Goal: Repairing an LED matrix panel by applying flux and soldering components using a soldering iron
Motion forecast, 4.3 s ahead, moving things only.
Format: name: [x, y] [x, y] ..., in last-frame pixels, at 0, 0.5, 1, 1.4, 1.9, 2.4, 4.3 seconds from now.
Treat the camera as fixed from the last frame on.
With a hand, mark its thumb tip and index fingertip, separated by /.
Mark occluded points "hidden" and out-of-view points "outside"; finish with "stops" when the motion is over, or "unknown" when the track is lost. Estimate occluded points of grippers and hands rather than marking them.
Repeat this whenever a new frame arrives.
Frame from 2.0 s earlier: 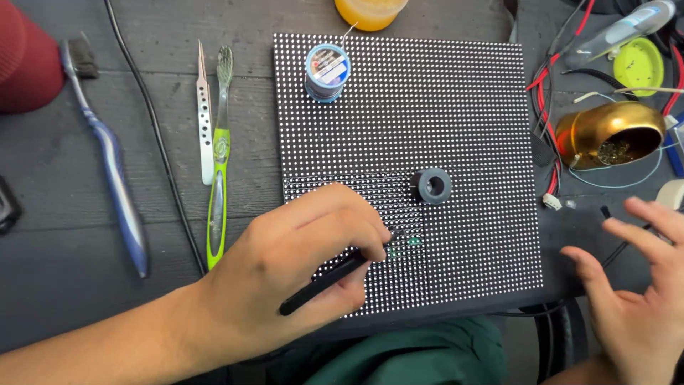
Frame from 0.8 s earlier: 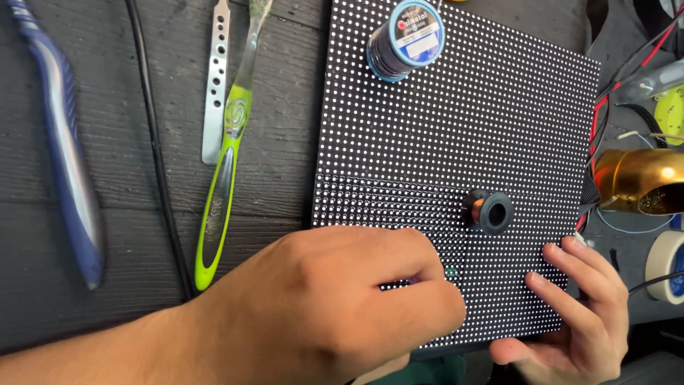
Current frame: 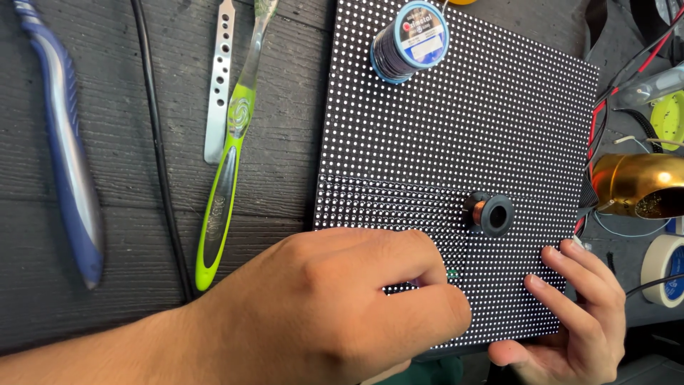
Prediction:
left hand: [415, 307]/[419, 323] [412, 307]/[414, 325] [408, 306]/[418, 324] [407, 304]/[415, 325] [408, 306]/[415, 325] [400, 301]/[414, 323] [408, 303]/[412, 326]

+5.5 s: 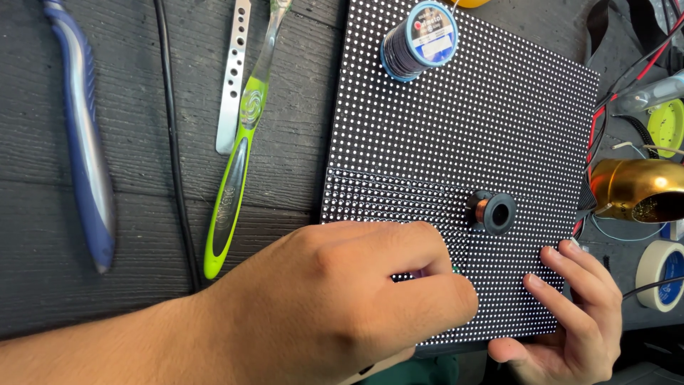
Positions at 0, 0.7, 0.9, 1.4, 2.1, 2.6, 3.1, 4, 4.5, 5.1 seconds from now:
black tweezers: [367, 370] [367, 367] [368, 367] [368, 366] [369, 366] [369, 365] [377, 368] [407, 369] [376, 371] [367, 355]
left hand: [418, 294]/[422, 315] [411, 295]/[421, 316] [415, 296]/[425, 315] [412, 296]/[421, 314] [410, 292]/[423, 313] [411, 293]/[419, 317] [419, 309]/[458, 324] [438, 308]/[468, 333] [412, 297]/[432, 319] [412, 287]/[411, 308]
right hand: [495, 356]/[536, 282] [495, 354]/[535, 281] [496, 355]/[537, 281] [496, 353]/[536, 282] [496, 354]/[536, 282] [496, 356]/[537, 281] [513, 368]/[544, 285] [617, 282]/[647, 306] [626, 265]/outside [576, 345]/[576, 262]

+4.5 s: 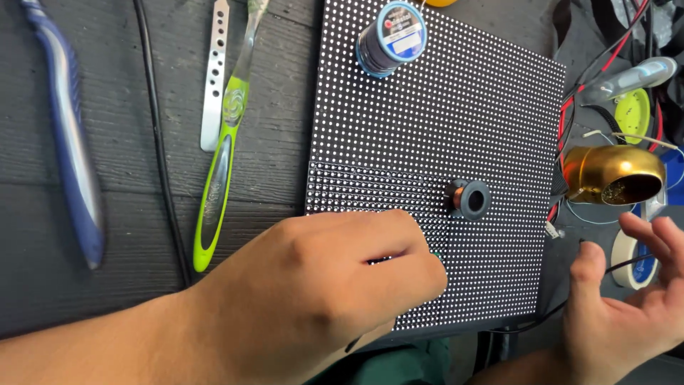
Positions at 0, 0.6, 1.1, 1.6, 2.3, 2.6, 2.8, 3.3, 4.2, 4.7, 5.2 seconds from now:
black tweezers: [354, 343] [346, 330] stops
left hand: [386, 275]/[404, 293] [387, 266]/[385, 285] [383, 261]/[381, 284] [386, 263]/[381, 284] [388, 264]/[388, 284] [386, 266]/[386, 285] [385, 265]/[385, 286] [384, 263]/[384, 283] [384, 267]/[386, 284] [385, 266]/[386, 280] [387, 260]/[386, 281]
right hand: [591, 243]/[661, 222] [543, 317]/[544, 243] [538, 315]/[534, 241] [533, 315]/[529, 241] stops

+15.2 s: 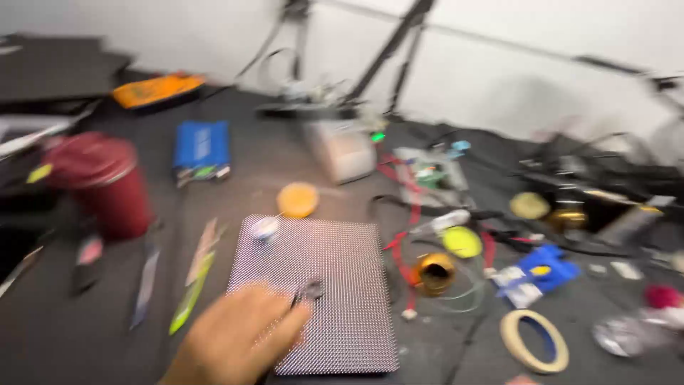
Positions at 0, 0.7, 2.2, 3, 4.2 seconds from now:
black tweezers: [280, 319] [302, 196] [281, 282] [299, 299] [298, 301]
round tub of amber flux: [297, 200] [320, 205] [332, 294] [325, 281] [320, 282]
left hand: [303, 338]/[304, 311] [325, 211]/[309, 195] [298, 281]/[313, 271] [305, 296]/[311, 289] [300, 299]/[311, 295]
right hand: [483, 366]/[494, 324] [421, 373]/[433, 342] [331, 326]/[355, 282] [324, 324]/[355, 286] [319, 323]/[349, 287]

